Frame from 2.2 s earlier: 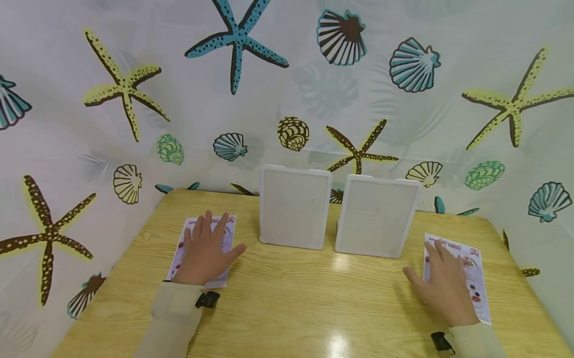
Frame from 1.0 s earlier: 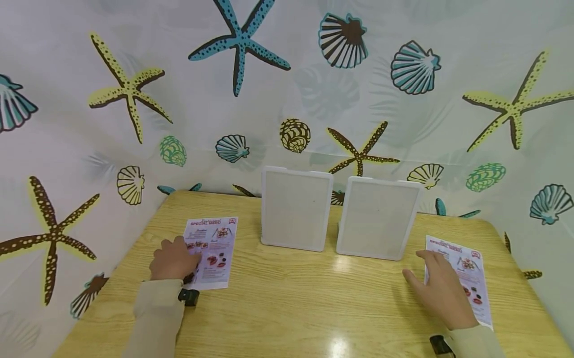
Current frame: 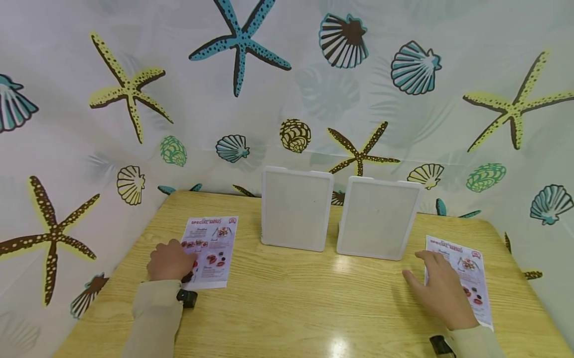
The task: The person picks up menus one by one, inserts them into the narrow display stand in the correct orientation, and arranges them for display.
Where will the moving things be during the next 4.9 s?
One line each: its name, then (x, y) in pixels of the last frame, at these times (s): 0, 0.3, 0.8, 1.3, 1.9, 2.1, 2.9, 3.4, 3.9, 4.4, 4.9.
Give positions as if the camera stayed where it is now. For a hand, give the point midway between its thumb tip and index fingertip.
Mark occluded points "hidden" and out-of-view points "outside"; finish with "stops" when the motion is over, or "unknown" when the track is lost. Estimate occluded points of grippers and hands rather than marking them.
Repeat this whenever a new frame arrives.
printed special menu sheet: (205, 252) (205, 252) (206, 253) (208, 254) (215, 240) (217, 235) (216, 220) (225, 215) (249, 216) (277, 224) (293, 235)
left hand: (182, 247) (182, 247) (182, 247) (183, 248) (182, 233) (184, 226) (182, 212) (190, 207) (212, 208) (237, 214) (250, 220)

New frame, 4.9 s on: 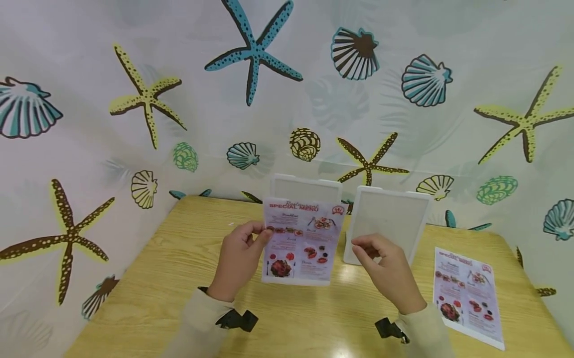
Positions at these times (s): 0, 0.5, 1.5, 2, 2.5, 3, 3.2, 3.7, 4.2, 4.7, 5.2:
printed special menu sheet: (301, 242) (310, 248) (315, 241) (320, 238) (323, 233) (326, 233) (329, 222) (334, 223) (334, 229) (338, 232) (339, 232)
left hand: (260, 226) (269, 230) (270, 229) (271, 229) (270, 227) (279, 228) (280, 224) (283, 224) stops
right hand: (331, 238) (329, 241) (327, 246) (331, 244) (333, 242) (337, 240) (338, 238) (339, 235) (340, 233) stops

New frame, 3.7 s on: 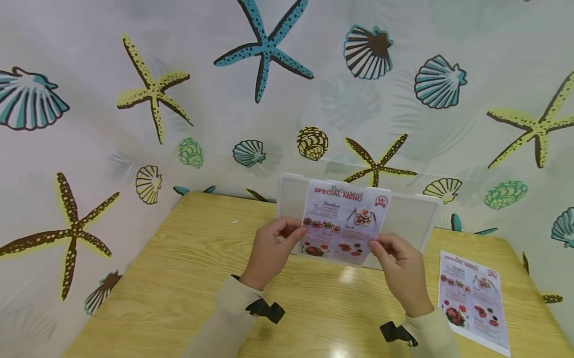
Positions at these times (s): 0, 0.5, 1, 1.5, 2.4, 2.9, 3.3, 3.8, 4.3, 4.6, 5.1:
printed special menu sheet: (342, 224) (341, 230) (346, 233) (346, 233) (350, 230) (368, 209) (387, 186) (403, 165) (402, 155) (399, 153) (398, 151)
left hand: (290, 224) (290, 224) (294, 226) (293, 226) (289, 219) (272, 202) (268, 192) (268, 182) stops
right hand: (346, 237) (347, 235) (351, 233) (351, 232) (356, 230) (373, 217) (388, 194) (405, 174) (404, 163) (401, 161) (399, 158)

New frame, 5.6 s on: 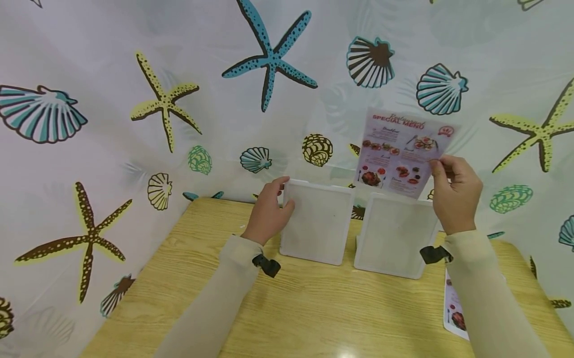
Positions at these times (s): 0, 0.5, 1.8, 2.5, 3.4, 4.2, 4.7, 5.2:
printed special menu sheet: (403, 154) (399, 155) (383, 153) (369, 151) (355, 149) (354, 149) (350, 148) (344, 148)
right hand: (404, 161) (401, 160) (385, 155) (371, 154) (359, 153) (356, 156) (353, 155) (347, 156)

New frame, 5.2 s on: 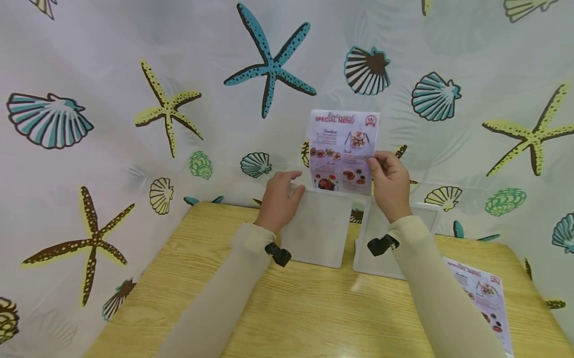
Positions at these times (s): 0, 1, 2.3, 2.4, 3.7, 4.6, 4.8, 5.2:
printed special menu sheet: (343, 152) (336, 158) (329, 177) (330, 178) (327, 152) (323, 154) (324, 158) (322, 169)
left hand: (286, 179) (293, 177) (286, 171) (286, 170) (283, 156) (280, 159) (280, 160) (280, 170)
right hand: (346, 160) (344, 161) (337, 171) (337, 172) (334, 176) (331, 175) (330, 177) (328, 182)

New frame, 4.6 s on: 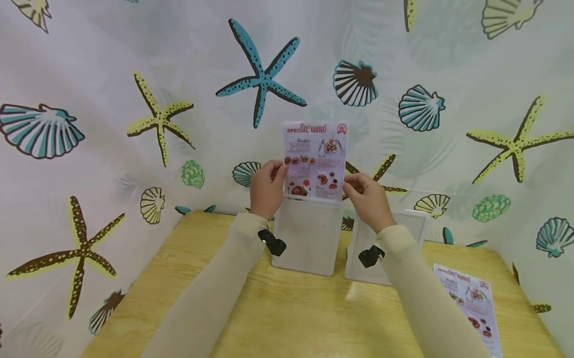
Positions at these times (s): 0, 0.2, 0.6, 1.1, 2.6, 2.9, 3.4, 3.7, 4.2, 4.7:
printed special menu sheet: (315, 162) (316, 166) (313, 177) (313, 198) (309, 221) (308, 224) (308, 227) (307, 230) (308, 231) (308, 235)
left hand: (273, 167) (272, 169) (273, 178) (271, 184) (271, 187) (270, 184) (269, 187) (270, 188) (270, 186) (272, 192)
right hand: (322, 183) (321, 184) (320, 190) (318, 188) (319, 187) (318, 188) (316, 191) (316, 193) (314, 194) (315, 199)

